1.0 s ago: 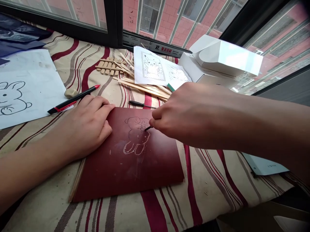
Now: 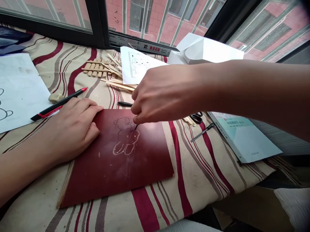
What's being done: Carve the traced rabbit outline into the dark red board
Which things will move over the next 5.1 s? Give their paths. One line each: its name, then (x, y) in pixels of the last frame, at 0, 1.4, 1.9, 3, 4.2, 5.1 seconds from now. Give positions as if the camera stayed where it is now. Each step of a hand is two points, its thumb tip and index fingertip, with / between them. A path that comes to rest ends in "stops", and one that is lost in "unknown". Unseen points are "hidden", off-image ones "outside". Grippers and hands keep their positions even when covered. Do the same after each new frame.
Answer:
dark red board with rabbit outline: (121, 153) (131, 149) (128, 143) (125, 141) (128, 146) (125, 149)
slim carving knife: (136, 127) (153, 109) (157, 110) (156, 110) (165, 119) (136, 143)
left hand: (96, 119)/(102, 110) (114, 181)/(123, 126) (80, 147)/(85, 125) (107, 127)/(108, 108) (105, 114)/(110, 102) (102, 117)/(103, 114)
right hand: (150, 110)/(148, 119) (154, 110)/(154, 111) (158, 114)/(161, 117) (159, 114)/(159, 116) (164, 122)/(164, 124) (150, 139)/(131, 141)

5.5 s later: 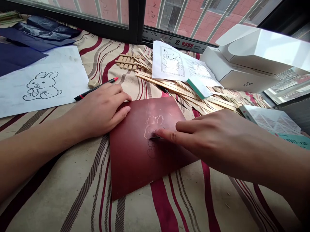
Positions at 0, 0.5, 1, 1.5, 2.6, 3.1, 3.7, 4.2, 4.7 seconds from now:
slim carving knife: (157, 138) (159, 137) (169, 129) (161, 140) (155, 137) (159, 140) (158, 139) (156, 138) (154, 140)
left hand: (130, 107)/(130, 105) (129, 104)/(130, 103) (125, 107)/(130, 107) (126, 107)/(130, 106) (122, 106)/(131, 105) (123, 103)/(130, 106) (121, 102)/(130, 105) (122, 105)/(130, 105) (121, 105)/(129, 105)
right hand: (186, 137)/(154, 133) (179, 141)/(159, 137) (177, 130)/(159, 123) (181, 138)/(156, 134) (175, 138)/(176, 145) (188, 151)/(156, 139) (189, 140)/(157, 133) (181, 144)/(161, 139) (184, 158)/(156, 133)

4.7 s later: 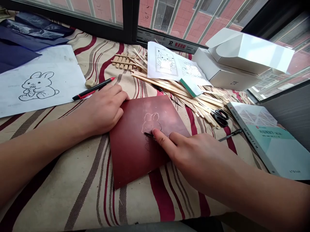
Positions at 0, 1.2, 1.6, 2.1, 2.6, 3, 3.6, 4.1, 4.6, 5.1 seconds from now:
slim carving knife: (151, 135) (169, 117) (169, 105) (166, 113) (163, 110) (158, 116) (156, 115) (152, 111) (150, 111) (149, 113)
left hand: (119, 104)/(126, 104) (117, 104)/(125, 104) (122, 104)/(126, 104) (125, 104)/(127, 105) stops
right hand: (178, 150)/(152, 129) (164, 112)/(161, 123) (168, 111)/(159, 111) (166, 114)/(152, 108) (169, 109)/(154, 112) (175, 124)/(164, 123) (174, 115)/(156, 113) (163, 105)/(151, 110) (159, 102)/(148, 109) (154, 105)/(146, 110)

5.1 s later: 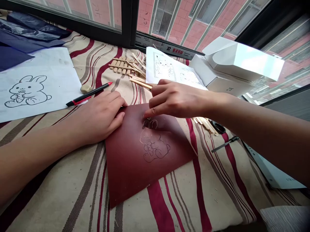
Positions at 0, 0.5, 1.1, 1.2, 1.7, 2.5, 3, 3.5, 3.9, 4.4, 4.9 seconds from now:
dark red board with rabbit outline: (146, 148) (146, 148) (146, 148) (146, 148) (146, 148) (146, 148) (147, 146) (140, 145) (146, 142) stops
slim carving knife: (147, 121) (147, 121) (169, 111) (163, 124) (174, 106) (159, 139) (173, 115) (177, 117) (179, 120) (157, 131) (153, 126)
left hand: (125, 112)/(123, 113) (124, 110)/(123, 112) (124, 112)/(123, 113) (124, 113)/(123, 113) (124, 113)/(123, 113) (122, 113)/(120, 110) (120, 115)/(118, 108) (127, 117)/(125, 101) (130, 120)/(131, 102) (128, 121)/(134, 105) (128, 120)/(135, 107)
right hand: (153, 114)/(144, 117) (153, 116)/(146, 119) (167, 117)/(154, 112) (160, 128)/(147, 128) (171, 110)/(165, 108) (169, 139)/(154, 135) (173, 119)/(172, 119) (178, 121)/(181, 124) (183, 114)/(175, 111) (163, 134)/(149, 131) (158, 127)/(154, 128)

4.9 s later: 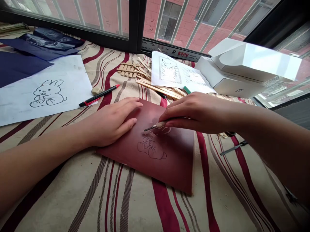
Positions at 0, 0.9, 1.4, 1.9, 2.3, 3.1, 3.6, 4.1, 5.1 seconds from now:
slim carving knife: (159, 125) (150, 133) (148, 134) (147, 136) (148, 134) (164, 125) (159, 132) (155, 133) (156, 133)
left hand: (135, 119)/(141, 107) (136, 120)/(142, 108) (132, 117)/(143, 107) (133, 118)/(144, 107) (130, 115)/(144, 104) (129, 119)/(143, 104) (128, 120)/(143, 105) (130, 120)/(144, 106) (130, 117)/(144, 107)
right hand: (164, 126)/(160, 127) (169, 122)/(157, 130) (176, 120)/(183, 128) (178, 98)/(181, 117) (156, 120)/(171, 118) (163, 128)/(155, 124) (165, 131)/(150, 136) (159, 131)/(151, 136) (163, 129)/(158, 136)

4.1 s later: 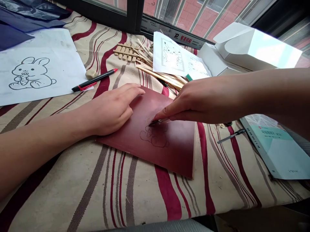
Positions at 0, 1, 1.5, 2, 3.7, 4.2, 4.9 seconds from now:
slim carving knife: (158, 121) (158, 122) (152, 124) (154, 124) (154, 122) (152, 122) (167, 118)
right hand: (162, 120)/(153, 125) (166, 118)/(159, 125) (163, 128)/(173, 126) (166, 127)/(164, 127) (169, 114)/(157, 120) (156, 120)/(166, 123) (177, 118)/(158, 116)

